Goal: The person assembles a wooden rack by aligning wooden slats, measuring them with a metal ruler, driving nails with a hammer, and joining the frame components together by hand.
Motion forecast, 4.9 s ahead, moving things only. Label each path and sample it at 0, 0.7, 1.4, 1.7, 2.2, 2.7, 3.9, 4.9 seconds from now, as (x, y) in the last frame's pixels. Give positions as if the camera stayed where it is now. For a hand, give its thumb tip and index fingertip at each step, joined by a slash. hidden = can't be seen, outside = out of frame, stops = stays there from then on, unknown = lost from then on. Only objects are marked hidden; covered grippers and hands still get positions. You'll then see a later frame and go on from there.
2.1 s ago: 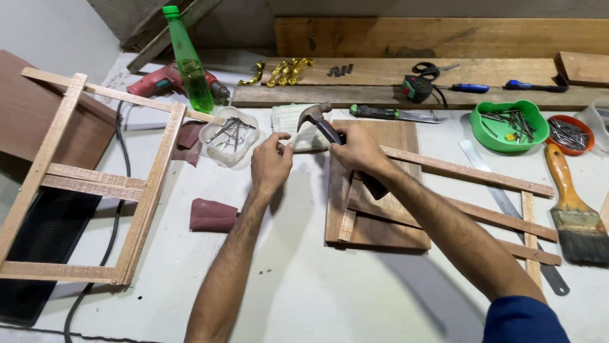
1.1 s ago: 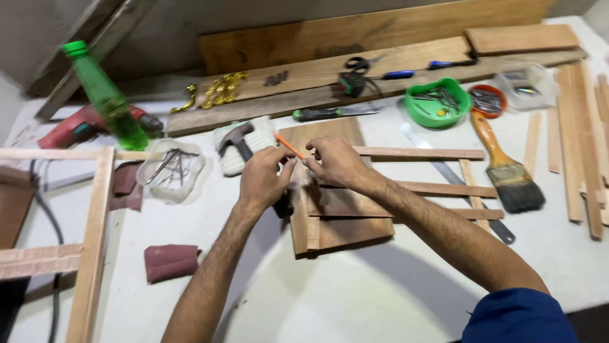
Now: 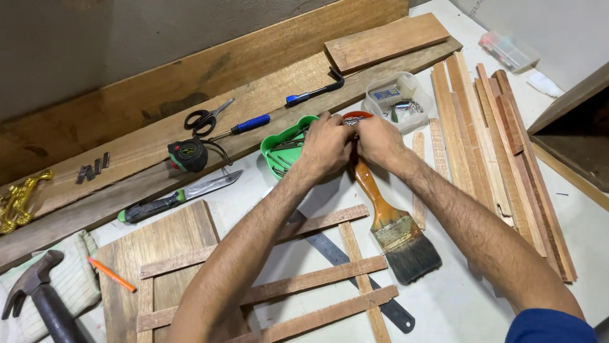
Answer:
claw hammer with black handle: (52, 310) (52, 310) (52, 310) (52, 310) (74, 319) (62, 300) outside outside
left hand: (349, 144)/(356, 132) (353, 145)/(352, 137) (228, 207)/(223, 194) (69, 312)/(68, 302) outside outside (133, 340)/(133, 332) (140, 338)/(135, 326)
right hand: (361, 141)/(359, 137) (367, 128)/(362, 123) (240, 196)/(241, 194) (122, 300)/(129, 291) outside/(58, 318) outside/(17, 321) outside outside

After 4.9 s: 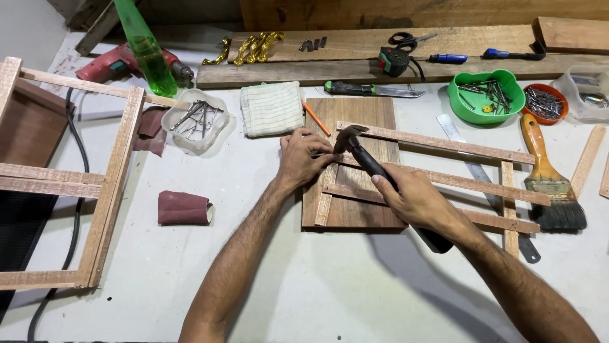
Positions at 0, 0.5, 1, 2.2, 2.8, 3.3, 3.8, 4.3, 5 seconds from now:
claw hammer with black handle: (386, 183) (386, 183) (388, 182) (397, 167) (427, 159) (425, 165) (423, 174) stops
wooden frame with three slats: (428, 177) (427, 177) (426, 179) (320, 161) (317, 167) (308, 169) stops
left hand: (337, 161)/(332, 153) (335, 160)/(330, 154) (333, 168)/(330, 154) (236, 159)/(237, 155) (275, 172)/(266, 154) (388, 170)/(382, 153) (388, 165)/(382, 154) stops
right hand: (377, 179)/(380, 189) (375, 179)/(379, 191) (377, 182)/(380, 192) (381, 178)/(392, 166) (407, 163)/(423, 160) (409, 167)/(416, 162) (410, 173)/(415, 168) (410, 176)/(415, 165) (408, 178)/(412, 171)

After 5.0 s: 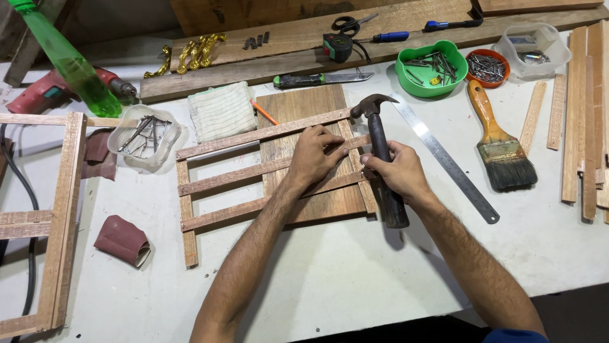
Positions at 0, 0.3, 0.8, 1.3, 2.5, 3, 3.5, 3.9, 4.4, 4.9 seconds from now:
claw hammer with black handle: (383, 156) (380, 157) (378, 157) (378, 157) (414, 168) (411, 175) stops
metal ruler: (443, 156) (443, 156) (443, 156) (443, 156) (443, 156) (443, 156) (442, 154) (443, 151) (440, 143) (372, 200)
left hand: (348, 153)/(342, 143) (347, 152)/(341, 143) (345, 150)/(340, 141) (345, 150)/(339, 141) (353, 148)/(350, 139) (354, 151)/(350, 142) (350, 148)/(347, 142) (351, 146)/(347, 140) (342, 130)/(340, 124) (337, 124)/(331, 107)
right hand: (365, 159)/(370, 151) (362, 159)/(368, 151) (360, 158)/(366, 150) (359, 157)/(367, 150) (405, 173)/(420, 164) (395, 176)/(411, 166) (426, 147)/(442, 138) (431, 149)/(440, 150) (439, 128)/(448, 113) (365, 186)/(367, 167)

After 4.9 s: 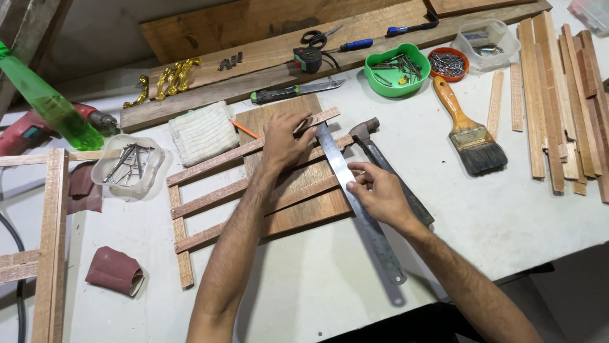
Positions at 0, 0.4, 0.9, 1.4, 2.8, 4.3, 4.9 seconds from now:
metal ruler: (359, 200) (356, 200) (345, 204) (358, 201) (352, 198) stops
left hand: (317, 131)/(309, 115) (321, 133)/(316, 123) stops
right hand: (350, 187)/(350, 169) (348, 184)/(348, 169) (335, 195)/(343, 170) (347, 191)/(354, 172) (342, 190)/(348, 173) (338, 198)/(351, 188) (341, 196)/(353, 189)

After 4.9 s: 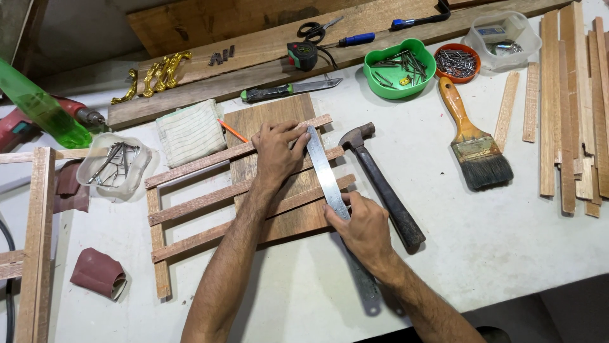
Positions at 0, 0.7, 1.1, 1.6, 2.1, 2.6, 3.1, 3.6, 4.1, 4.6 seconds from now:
metal ruler: (340, 210) (339, 210) (339, 210) (339, 210) (339, 210) (343, 209) (401, 176) (424, 172) stops
left hand: (308, 137)/(305, 130) (309, 137)/(306, 130) (308, 138)/(305, 130) (308, 138)/(305, 130) (309, 138)/(305, 129) (304, 133)/(302, 122) (310, 143)/(300, 129) (355, 135)/(352, 121) (431, 99)/(430, 93) (461, 62)/(460, 55)
right hand: (327, 210)/(341, 202) (321, 218)/(343, 200) (323, 221)/(341, 210) (323, 219)/(341, 209) (324, 213)/(342, 205) (330, 210)/(349, 209) (391, 184)/(411, 184) (414, 175)/(434, 170) (469, 92)/(475, 88) (464, 57)/(469, 55)

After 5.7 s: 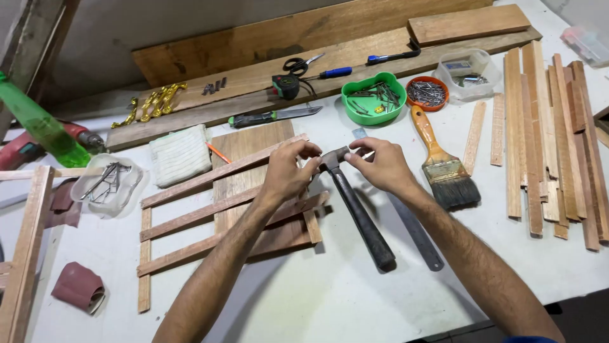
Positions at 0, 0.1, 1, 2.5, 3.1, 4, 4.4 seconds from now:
claw hammer with black handle: (358, 208) (358, 208) (367, 199) (342, 212) (342, 211) (343, 181) (341, 176)
left hand: (320, 159)/(319, 151) (301, 168)/(300, 163) (295, 181)/(294, 179) (295, 182)/(296, 178) (294, 183)/(293, 179) (278, 150)/(279, 146) (280, 153)/(281, 149)
right hand: (348, 154)/(349, 146) (343, 174)/(354, 160) (344, 185)/(356, 177) (309, 194)/(316, 191) (310, 192)/(318, 194) (312, 162)/(318, 159) (310, 158)/(316, 154)

